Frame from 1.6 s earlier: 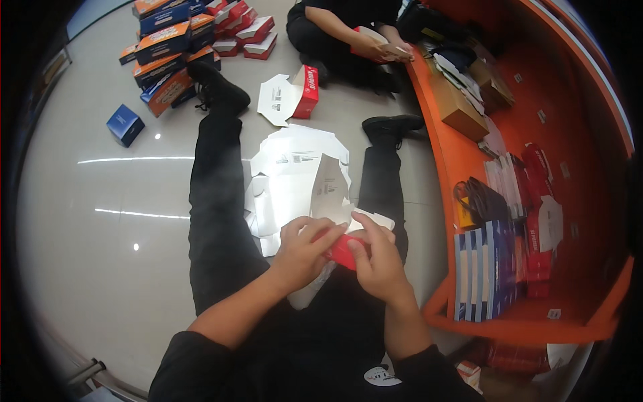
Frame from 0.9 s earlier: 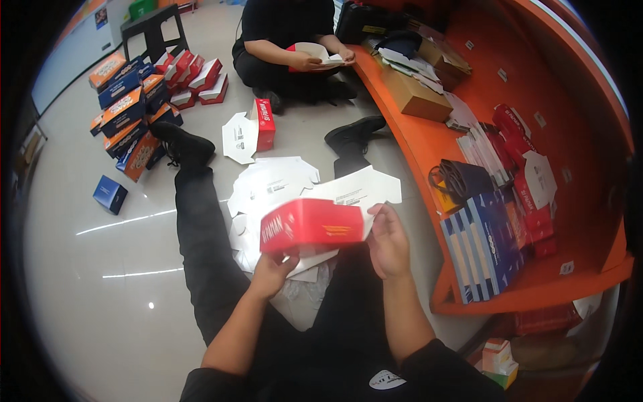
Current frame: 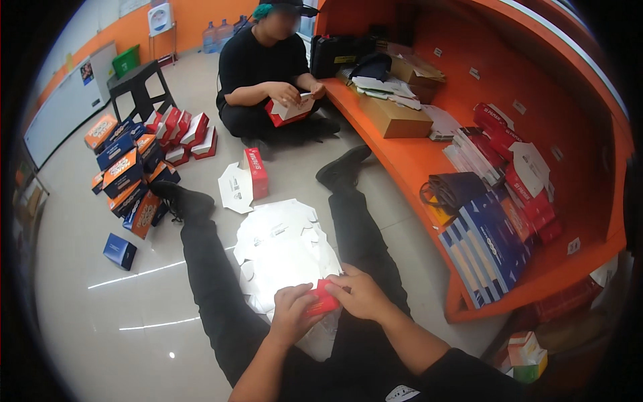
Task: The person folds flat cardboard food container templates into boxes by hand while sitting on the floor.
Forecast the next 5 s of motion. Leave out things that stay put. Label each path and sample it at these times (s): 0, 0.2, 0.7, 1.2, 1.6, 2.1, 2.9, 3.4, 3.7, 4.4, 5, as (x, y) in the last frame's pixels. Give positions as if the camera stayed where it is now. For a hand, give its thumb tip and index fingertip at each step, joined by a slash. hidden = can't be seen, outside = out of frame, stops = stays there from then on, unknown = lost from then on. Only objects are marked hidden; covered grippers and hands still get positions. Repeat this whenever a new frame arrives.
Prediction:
red and white cardboard food box: (313, 283) (313, 282) (311, 288) (321, 203) (299, 163) stops
red and white cardboard food box: (281, 246) (281, 246) (281, 246) (281, 246) (288, 260) (289, 258) (286, 260) (269, 259) (251, 261) (246, 265) (269, 266)
left hand: (324, 312)/(314, 295) (320, 307)/(306, 286) (324, 307)/(312, 293) (278, 278)/(247, 260) (280, 286)/(251, 286) (278, 288)/(263, 278) (305, 266)/(298, 262) (278, 261)/(285, 260) (266, 262)/(270, 250) (279, 273)/(273, 253) (299, 284)/(297, 267)
right hand: (329, 284)/(328, 275) (331, 277)/(328, 276) (324, 283)/(319, 279) (334, 235)/(336, 196) (325, 263)/(331, 242) (320, 260)/(319, 259) (325, 259)/(329, 255) (299, 288)/(297, 267) (321, 277)/(327, 246) (310, 284)/(296, 276) (310, 280)/(309, 266)

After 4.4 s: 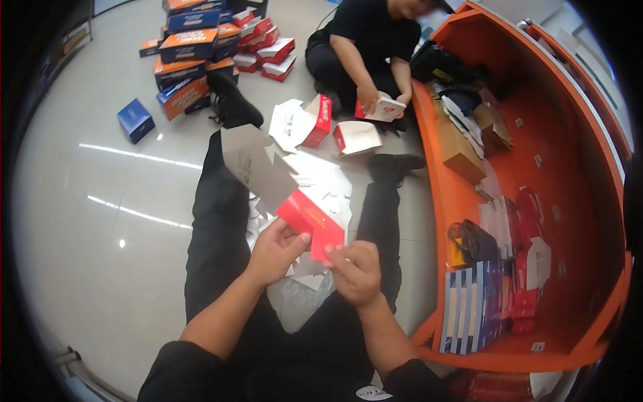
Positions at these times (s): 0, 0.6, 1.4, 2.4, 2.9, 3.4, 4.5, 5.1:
red and white cardboard food box: (301, 213) (319, 226) (331, 284) (333, 281) (346, 272) (350, 262) (359, 252) (366, 272)
left hand: (307, 235)/(309, 211) (319, 255)/(322, 236) (329, 284)/(336, 280) (329, 281)/(341, 271) (324, 274)/(324, 269) (326, 283)/(330, 280) (330, 274)/(336, 265) (332, 283)/(344, 258)
right hand: (329, 260)/(327, 247) (330, 255)/(335, 242) (346, 295)/(354, 281) (344, 293)/(346, 285) (366, 286)/(371, 283) (347, 295)/(349, 291) (353, 288)/(354, 282) (352, 276)/(357, 258)

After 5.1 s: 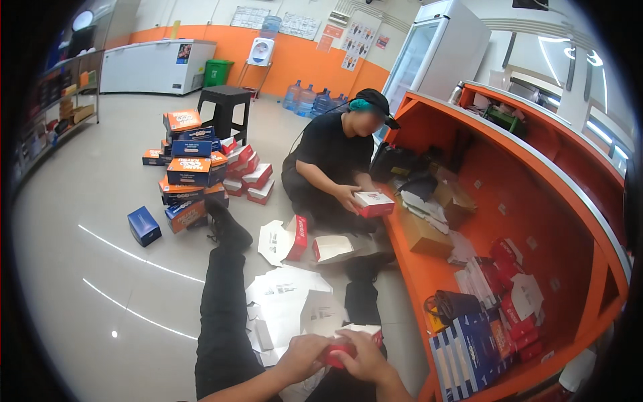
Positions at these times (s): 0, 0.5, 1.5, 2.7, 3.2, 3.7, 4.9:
red and white cardboard food box: (340, 337) (345, 330) (321, 332) (321, 334) (318, 336) (337, 289) (334, 248)
flat white cardboard box template: (281, 304) (281, 304) (281, 304) (281, 304) (281, 304) (281, 304) (299, 319)
left hand: (324, 360)/(330, 338) (321, 353)/(321, 334) (314, 360)/(319, 341) (309, 353)/(314, 340) (307, 355)/(314, 343) (296, 329)/(278, 297) (283, 331)/(270, 318)
right hand: (337, 349)/(339, 335) (391, 326)/(388, 315) (340, 344)/(341, 336) (331, 335)/(335, 329) (325, 340)/(328, 334) (341, 310)/(352, 286) (323, 326)/(326, 321)

